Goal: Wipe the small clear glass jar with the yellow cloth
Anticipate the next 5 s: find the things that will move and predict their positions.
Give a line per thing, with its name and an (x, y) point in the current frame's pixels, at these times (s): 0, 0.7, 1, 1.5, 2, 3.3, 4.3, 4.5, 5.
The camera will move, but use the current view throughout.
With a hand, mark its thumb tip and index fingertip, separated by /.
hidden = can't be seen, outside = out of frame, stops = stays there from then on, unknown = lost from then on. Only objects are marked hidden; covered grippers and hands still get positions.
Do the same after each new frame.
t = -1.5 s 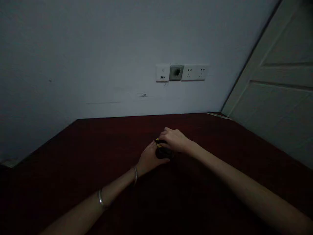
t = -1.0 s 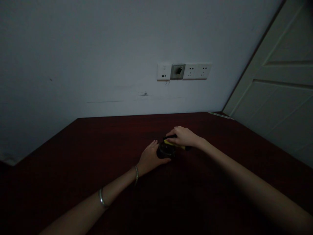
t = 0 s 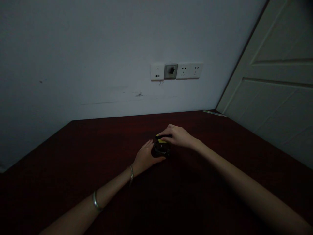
yellow cloth with dark backing: (163, 140) (161, 139) (172, 143) (177, 150) (175, 144) (174, 152) (172, 145) (175, 150) (166, 150)
right hand: (163, 139)/(158, 136) (160, 140)/(156, 137) (164, 139)/(160, 137) (168, 143)/(165, 140) (165, 140)/(160, 136) (169, 144)/(166, 140) (166, 139)/(162, 136) (170, 142)/(167, 138) (166, 156)/(162, 155)

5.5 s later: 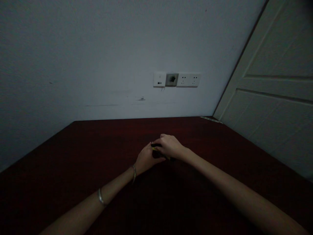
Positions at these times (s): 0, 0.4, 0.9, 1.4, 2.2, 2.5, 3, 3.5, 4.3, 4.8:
small clear glass jar: (158, 152) (159, 150) (162, 150) (162, 150) (166, 147) (165, 147) (163, 143) (164, 140) (160, 139) (161, 145)
yellow cloth with dark backing: (158, 150) (165, 149) (183, 151) (186, 151) (186, 152) (186, 152) (190, 147) (195, 137) (171, 137) (174, 141)
left hand: (164, 159)/(162, 149) (164, 160)/(160, 145) (165, 160)/(160, 145) (165, 162)/(154, 140) (169, 160)/(163, 140) (169, 159)/(163, 144) (167, 152)/(163, 135) (167, 151)/(161, 132) (164, 149)/(159, 134) (166, 156)/(162, 137)
right hand: (156, 147)/(153, 145) (167, 156)/(163, 155) (177, 142)/(175, 139) (181, 142)/(179, 139) (181, 144)/(179, 140) (181, 143)/(179, 141) (186, 139)/(184, 136) (192, 128)/(188, 126) (170, 129)/(167, 125) (169, 134)/(167, 128)

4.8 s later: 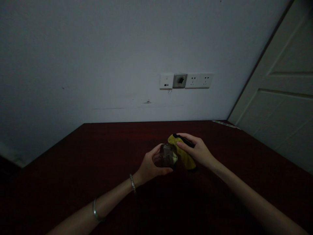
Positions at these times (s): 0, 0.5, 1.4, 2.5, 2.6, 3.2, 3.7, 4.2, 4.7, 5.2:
small clear glass jar: (167, 156) (166, 157) (167, 158) (167, 161) (167, 161) (164, 161) (166, 161) (165, 161) (161, 158) (164, 159)
yellow cloth with dark backing: (183, 152) (182, 153) (186, 156) (183, 154) (185, 154) (172, 163) (184, 155) (174, 157) (179, 163) (180, 155)
left hand: (173, 171)/(168, 146) (172, 174)/(166, 144) (173, 179)/(167, 143) (173, 180)/(167, 146) (173, 179)/(167, 146) (173, 180)/(167, 146) (171, 179)/(165, 146) (171, 177)/(165, 145) (169, 174)/(162, 144) (172, 177)/(162, 144)
right hand: (177, 143)/(174, 136) (179, 151)/(171, 140) (187, 160)/(174, 148) (181, 155)/(171, 146) (181, 151)/(172, 143) (178, 168)/(162, 164) (178, 149)/(171, 142) (177, 161)/(166, 151) (177, 163)/(167, 152) (178, 154)/(172, 143)

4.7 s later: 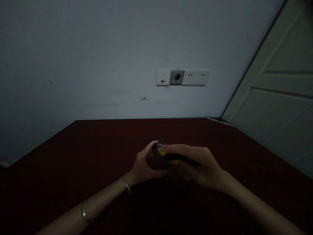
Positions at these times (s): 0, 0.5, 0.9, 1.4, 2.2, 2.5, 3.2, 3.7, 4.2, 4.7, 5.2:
small clear glass jar: (158, 156) (160, 157) (158, 153) (160, 153) (157, 152) (157, 153) (157, 153) (161, 146) (160, 151) (157, 146) (159, 147)
yellow cloth with dark backing: (177, 162) (178, 154) (170, 155) (175, 149) (169, 149) (168, 149) (167, 152) (164, 161) (175, 153) (173, 158) (178, 157)
left hand: (166, 173)/(158, 142) (169, 175)/(159, 142) (167, 169)/(156, 140) (167, 167)/(159, 140) (167, 166)/(158, 139) (167, 167)/(159, 140) (166, 168)/(157, 140) (164, 158)/(157, 138) (166, 167)/(156, 140) (164, 161)/(154, 137) (166, 162)/(158, 139)
right hand: (175, 162)/(164, 150) (175, 152)/(170, 141) (177, 163)/(164, 156) (182, 152)/(169, 145) (174, 162)/(159, 154) (170, 165)/(158, 155) (171, 164)/(157, 156) (167, 173)/(152, 165) (174, 154)/(165, 143) (174, 161)/(163, 148) (176, 157)/(167, 144)

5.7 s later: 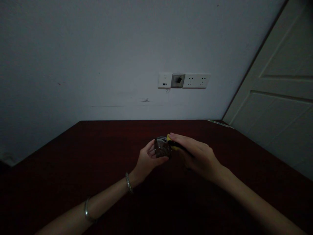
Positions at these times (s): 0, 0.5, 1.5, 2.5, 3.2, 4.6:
yellow cloth with dark backing: (179, 148) (167, 154) (172, 148) (177, 149) (184, 151) (178, 147)
left hand: (168, 158)/(160, 140) (167, 154)/(163, 141) (168, 156)/(163, 143) (167, 160)/(162, 141) (163, 155)/(162, 140) (167, 167)/(170, 141)
right hand: (179, 150)/(169, 138) (168, 169)/(156, 163) (179, 152)/(166, 144) (179, 152)/(170, 142) (181, 149)/(173, 138) (168, 163)/(177, 127)

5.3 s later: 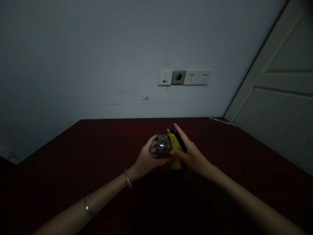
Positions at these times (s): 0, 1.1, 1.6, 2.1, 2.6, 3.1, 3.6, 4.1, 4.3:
small clear glass jar: (163, 146) (158, 154) (158, 153) (164, 146) (163, 144) (162, 147) (160, 144) stops
yellow cloth with dark backing: (177, 149) (167, 156) (167, 154) (161, 161) (161, 159) (171, 142) (167, 151) (177, 151) (169, 151)
left hand: (170, 161)/(162, 138) (170, 170)/(162, 138) (171, 168)/(164, 138) (163, 159)/(161, 135) (166, 161)/(162, 134) (168, 164)/(160, 135) (167, 161)/(159, 135) (167, 163)/(161, 137) (167, 160)/(161, 138)
right hand: (168, 152)/(174, 123) (172, 159)/(159, 152) (175, 156)/(160, 149) (164, 169)/(154, 161) (165, 167)/(155, 158) (179, 147)/(167, 135) (177, 157)/(163, 146) (179, 151)/(168, 138) (178, 155)/(165, 145)

